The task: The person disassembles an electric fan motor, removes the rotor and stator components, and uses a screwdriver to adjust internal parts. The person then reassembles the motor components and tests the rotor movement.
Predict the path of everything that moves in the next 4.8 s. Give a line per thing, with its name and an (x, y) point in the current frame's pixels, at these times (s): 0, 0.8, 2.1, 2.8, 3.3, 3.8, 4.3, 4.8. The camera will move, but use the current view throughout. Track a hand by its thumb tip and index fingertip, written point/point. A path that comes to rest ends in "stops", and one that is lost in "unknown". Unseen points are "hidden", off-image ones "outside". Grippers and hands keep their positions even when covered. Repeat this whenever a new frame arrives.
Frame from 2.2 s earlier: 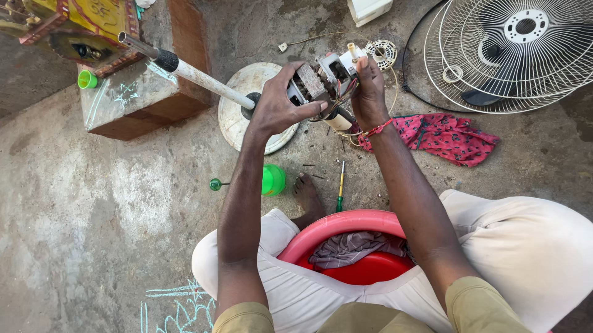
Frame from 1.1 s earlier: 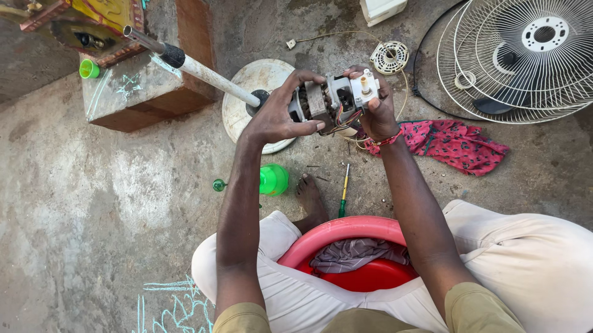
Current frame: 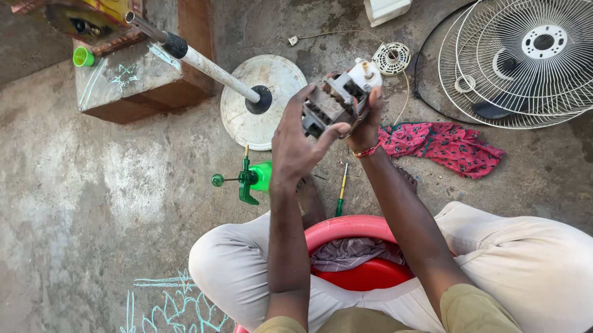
motor end cover with white gearbox: (359, 80) (347, 90) (364, 85) (348, 79) (349, 75) (323, 76) (352, 68) (362, 69)
motor stator with copper windings: (331, 102) (329, 121) (339, 111) (325, 107) (326, 101) (313, 107) (330, 95) (339, 93)
metal motor housing with rotor and shaft: (314, 120) (316, 139) (322, 126) (313, 126) (314, 121) (309, 129) (318, 115) (325, 113)
left hand: (343, 128)/(308, 89) (342, 160)/(327, 101) (247, 138)/(272, 110) (302, 146)/(312, 147) (302, 141)/(308, 138) (304, 137)/(295, 143) (218, 158)/(241, 142) (319, 151)/(278, 119)
right hand: (381, 93)/(348, 73) (382, 85)/(336, 79) (399, 90)/(350, 74) (349, 138)/(333, 104) (338, 130)/(331, 94) (336, 122)/(332, 86) (343, 118)/(343, 81) (352, 119)/(347, 91)

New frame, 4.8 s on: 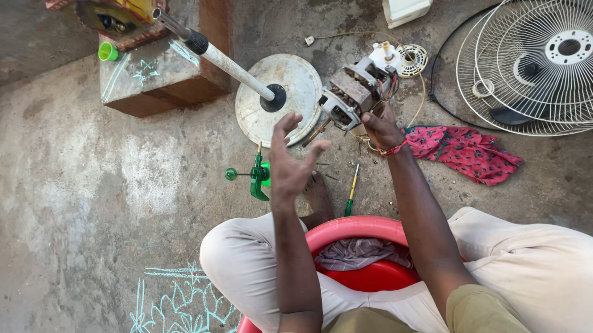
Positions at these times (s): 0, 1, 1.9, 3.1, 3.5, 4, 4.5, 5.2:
motor end cover with white gearbox: (377, 67) (383, 75) (363, 88) (332, 124) (322, 129) (315, 124) (318, 119) (327, 120)
motor stator with copper windings: (353, 91) (351, 98) (328, 101) (298, 118) (290, 125) (288, 120) (285, 118) (289, 121)
metal motor housing with rotor and shaft: (337, 110) (333, 117) (306, 110) hidden hidden hidden (270, 121) hidden
left hand: (331, 147)/(291, 113) (357, 133)/(322, 87) (319, 141)/(297, 81) (307, 153)/(305, 89) (297, 154)/(299, 101) (300, 153)/(292, 91) (295, 151)/(293, 95) (299, 148)/(295, 98)
right hand: (365, 117)/(361, 89) (364, 127)/(370, 84) (358, 130)/(355, 88) (330, 162)/(321, 96) (420, 91)/(361, 71) (320, 121)/(310, 86) (326, 146)/(322, 105) (340, 144)/(337, 106)

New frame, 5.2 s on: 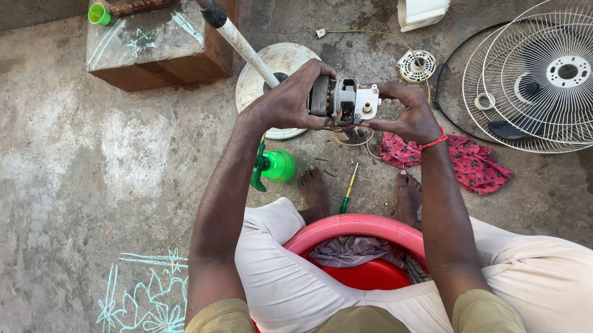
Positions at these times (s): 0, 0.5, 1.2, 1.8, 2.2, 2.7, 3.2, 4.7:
motor end cover with white gearbox: (357, 102) (356, 105) (346, 105) (340, 112) (346, 113) (348, 114) (384, 107) (377, 113)
left hand: (327, 126)/(331, 74) (326, 129)/(330, 74) (318, 125)/(322, 74) (322, 131)/(326, 81) (322, 134)/(329, 84) (322, 134)/(330, 82) (320, 131)/(325, 81) (333, 123)/(315, 68)
right hand: (366, 127)/(369, 88) (369, 129)/(370, 91) (355, 96)/(352, 110) (362, 114)/(368, 112) (369, 111)/(373, 127) (374, 116)/(381, 125) (396, 136)/(411, 111) (400, 130)/(405, 107)

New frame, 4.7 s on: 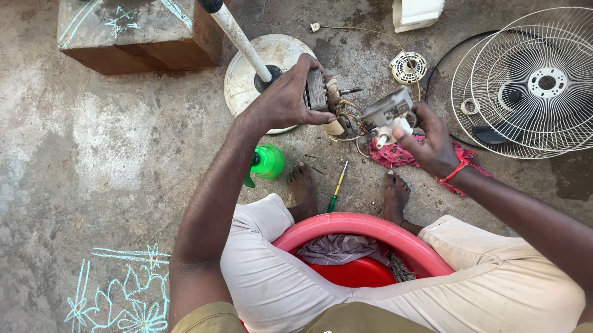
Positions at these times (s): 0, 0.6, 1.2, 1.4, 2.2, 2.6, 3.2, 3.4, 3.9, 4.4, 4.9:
motor end cover with white gearbox: (391, 117) (384, 124) (382, 147) (381, 159) stops
motor stator with copper windings: (320, 91) (316, 88) (335, 100) (343, 100) (377, 89) (375, 99) (370, 90) (376, 81) (372, 86) (376, 85) (377, 91)
metal motor housing with rotor and shaft: (341, 93) (301, 88) (318, 100) (324, 101) (351, 94) (350, 102) (346, 91) (351, 86) (344, 90) (351, 89) (343, 91)
left hand: (333, 124)/(317, 67) (328, 125)/(313, 59) (329, 141)/(330, 66) (336, 143)/(333, 77) (179, 34)/(217, 0) (243, 37)/(275, 3) (300, 38)/(322, 19) (249, 33)/(284, 8) (334, 52)/(348, 35) (354, 125)/(356, 60) (345, 124)/(349, 66)
right hand: (397, 134)/(401, 112) (393, 130)/(399, 115) (342, 142)/(348, 61) (340, 139)/(349, 76) (365, 126)/(373, 63) (358, 136)/(361, 71) (352, 130)/(353, 63) (360, 122)/(361, 55) (352, 128)/(358, 65) (357, 125)/(366, 55) (367, 127)/(375, 58)

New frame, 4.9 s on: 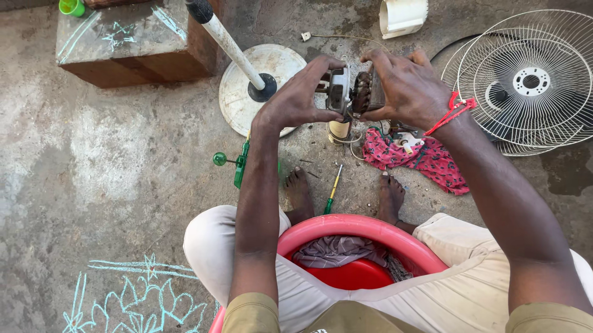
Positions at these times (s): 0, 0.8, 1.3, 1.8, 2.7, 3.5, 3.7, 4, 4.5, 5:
motor stator with copper windings: (370, 91) (373, 94) (403, 100) (412, 93) (428, 91) (434, 93) (433, 94) (427, 93) (399, 109) (396, 108)
metal motor housing with rotor and shaft: (338, 91) (338, 93) (367, 99) (377, 93) (397, 91) (402, 92) (400, 92) (396, 91) (381, 111) (371, 106)
left hand: (341, 123)/(343, 67) (339, 126)/(342, 64) (363, 134)/(380, 65) (372, 128)/(378, 59) (384, 111)/(379, 91) (372, 100)/(378, 89) (366, 99)/(376, 89) (361, 96)/(364, 87) (381, 153)/(387, 61) (378, 145)/(366, 86)
right hand: (362, 125)/(367, 59) (368, 127)/(368, 72) (392, 138)/(396, 80) (402, 125)/(400, 70) (407, 127)/(417, 66) (414, 133)/(428, 72) (412, 133)/(427, 73) (400, 124)/(424, 67) (381, 140)/(396, 82) (386, 138)/(404, 88)

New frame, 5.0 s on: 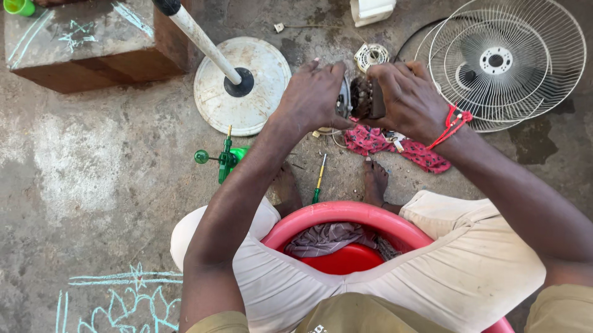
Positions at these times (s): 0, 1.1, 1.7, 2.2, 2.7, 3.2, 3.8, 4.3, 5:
motor end cover with white gearbox: (394, 139) (394, 139) (394, 139) (394, 139) (394, 139) (394, 139) (394, 139) (394, 139) (348, 109)
motor stator with copper windings: (369, 97) (381, 87) (389, 87) (384, 103) (379, 107) (377, 100) (353, 101) (352, 112) hidden
metal motor housing with rotor and shaft: (344, 96) (320, 102) (313, 95) (308, 104) (301, 90) (297, 84) (289, 68) (305, 79) (315, 82)
left hand: (354, 135)/(338, 77) (319, 135)/(308, 75) (316, 127)/(305, 66) (301, 129)/(304, 60) (311, 122)/(286, 62) (311, 112)/(276, 56) (306, 86)/(265, 39) (305, 119)/(292, 51) (312, 115)/(305, 50)
right hand: (361, 128)/(374, 77) (374, 118)/(402, 64) (387, 113)/(413, 60) (385, 128)/(401, 85) (382, 130)/(386, 98) (375, 123)/(384, 106) (350, 107)/(357, 99) (347, 115)/(364, 104) (349, 119)/(337, 133)

